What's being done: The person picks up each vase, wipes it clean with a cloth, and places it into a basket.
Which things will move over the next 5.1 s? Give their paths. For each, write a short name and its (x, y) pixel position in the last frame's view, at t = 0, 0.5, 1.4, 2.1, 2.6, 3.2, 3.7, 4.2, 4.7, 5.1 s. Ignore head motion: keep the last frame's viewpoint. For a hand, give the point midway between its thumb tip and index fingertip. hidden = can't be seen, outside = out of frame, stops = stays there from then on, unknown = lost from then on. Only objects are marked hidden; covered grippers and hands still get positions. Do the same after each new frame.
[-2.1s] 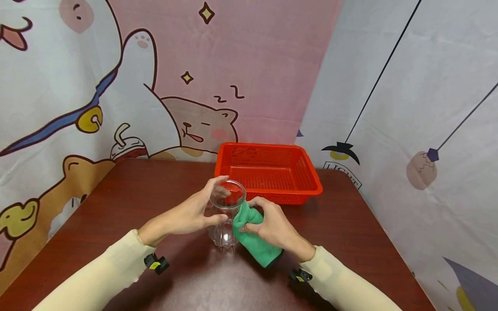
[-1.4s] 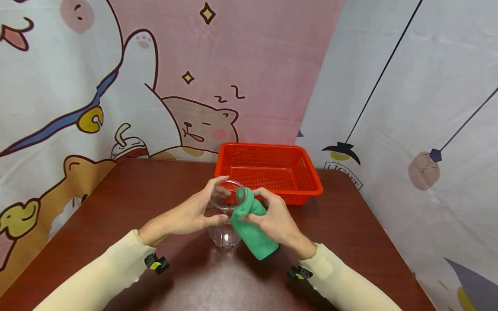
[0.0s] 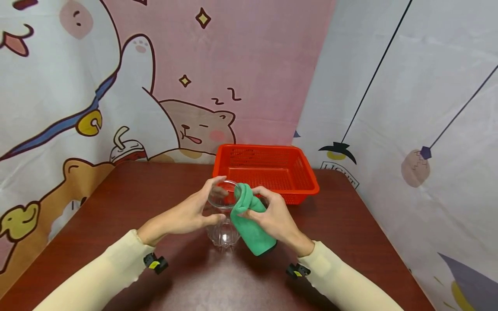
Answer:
green cloth: (251, 222) (250, 223) (254, 236) (256, 243) (258, 245) (257, 246) (257, 246) (256, 246) (253, 237) (251, 230)
right hand: (245, 204) (244, 207) (245, 223) (249, 233) (249, 236) (250, 234) (249, 234) (247, 231) (245, 221) (243, 211)

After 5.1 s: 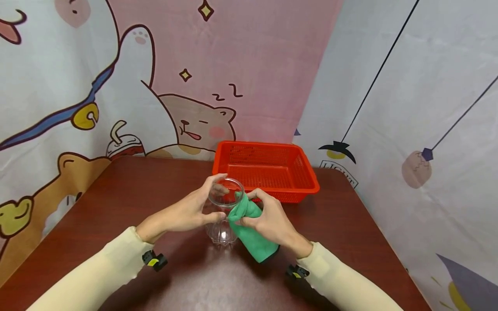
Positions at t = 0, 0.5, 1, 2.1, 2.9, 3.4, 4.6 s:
green cloth: (251, 230) (252, 224) (258, 219) (266, 222) (270, 222) (268, 225) (267, 226)
right hand: (243, 210) (246, 203) (252, 199) (260, 202) (263, 204) (262, 207) (261, 210)

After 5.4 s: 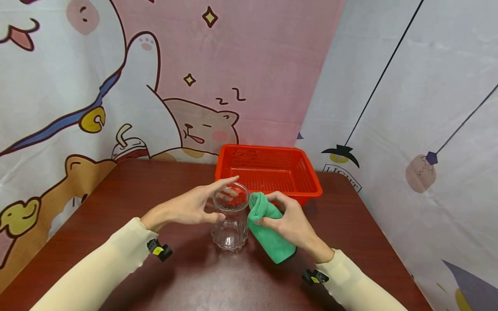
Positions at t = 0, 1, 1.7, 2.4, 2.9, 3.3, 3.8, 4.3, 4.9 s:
green cloth: (269, 229) (261, 225) (256, 228) (258, 237) (260, 241) (261, 245) (261, 248) stops
right hand: (263, 213) (253, 204) (246, 211) (248, 223) (248, 231) (250, 237) stops

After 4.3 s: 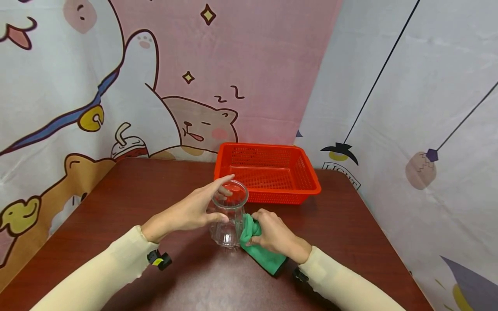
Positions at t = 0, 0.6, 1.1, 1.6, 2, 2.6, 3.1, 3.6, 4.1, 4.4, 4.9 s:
green cloth: (260, 247) (260, 248) (260, 247) (259, 244) (258, 237) (256, 229) (254, 223) (255, 223) (254, 222) (254, 222) (254, 226)
right hand: (253, 237) (253, 235) (252, 234) (250, 229) (249, 223) (248, 211) (251, 203) (252, 202) (251, 203) (250, 204) (247, 209)

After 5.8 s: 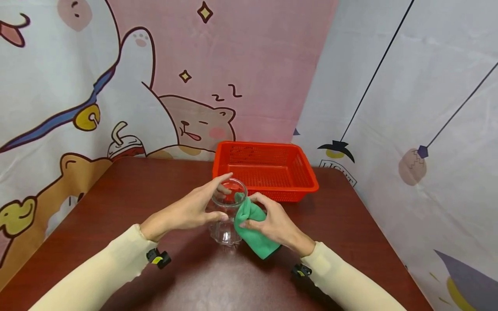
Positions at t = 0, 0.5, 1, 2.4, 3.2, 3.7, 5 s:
green cloth: (255, 230) (258, 234) (260, 239) (259, 242) (259, 240) (258, 236) (257, 220)
right hand: (247, 215) (248, 224) (250, 231) (253, 233) (250, 229) (249, 223) (247, 203)

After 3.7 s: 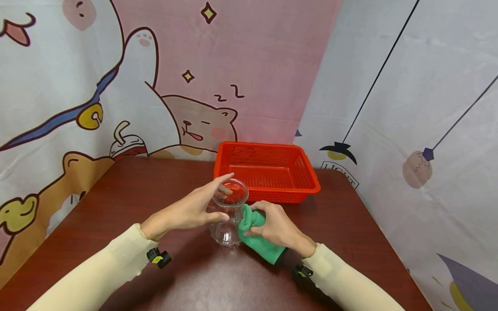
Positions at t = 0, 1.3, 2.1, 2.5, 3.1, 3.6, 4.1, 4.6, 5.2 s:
green cloth: (259, 237) (258, 221) (260, 216) (258, 219) (258, 229) (259, 235) (261, 241) stops
right hand: (250, 224) (249, 203) (252, 199) (251, 204) (250, 214) (250, 225) (251, 231) stops

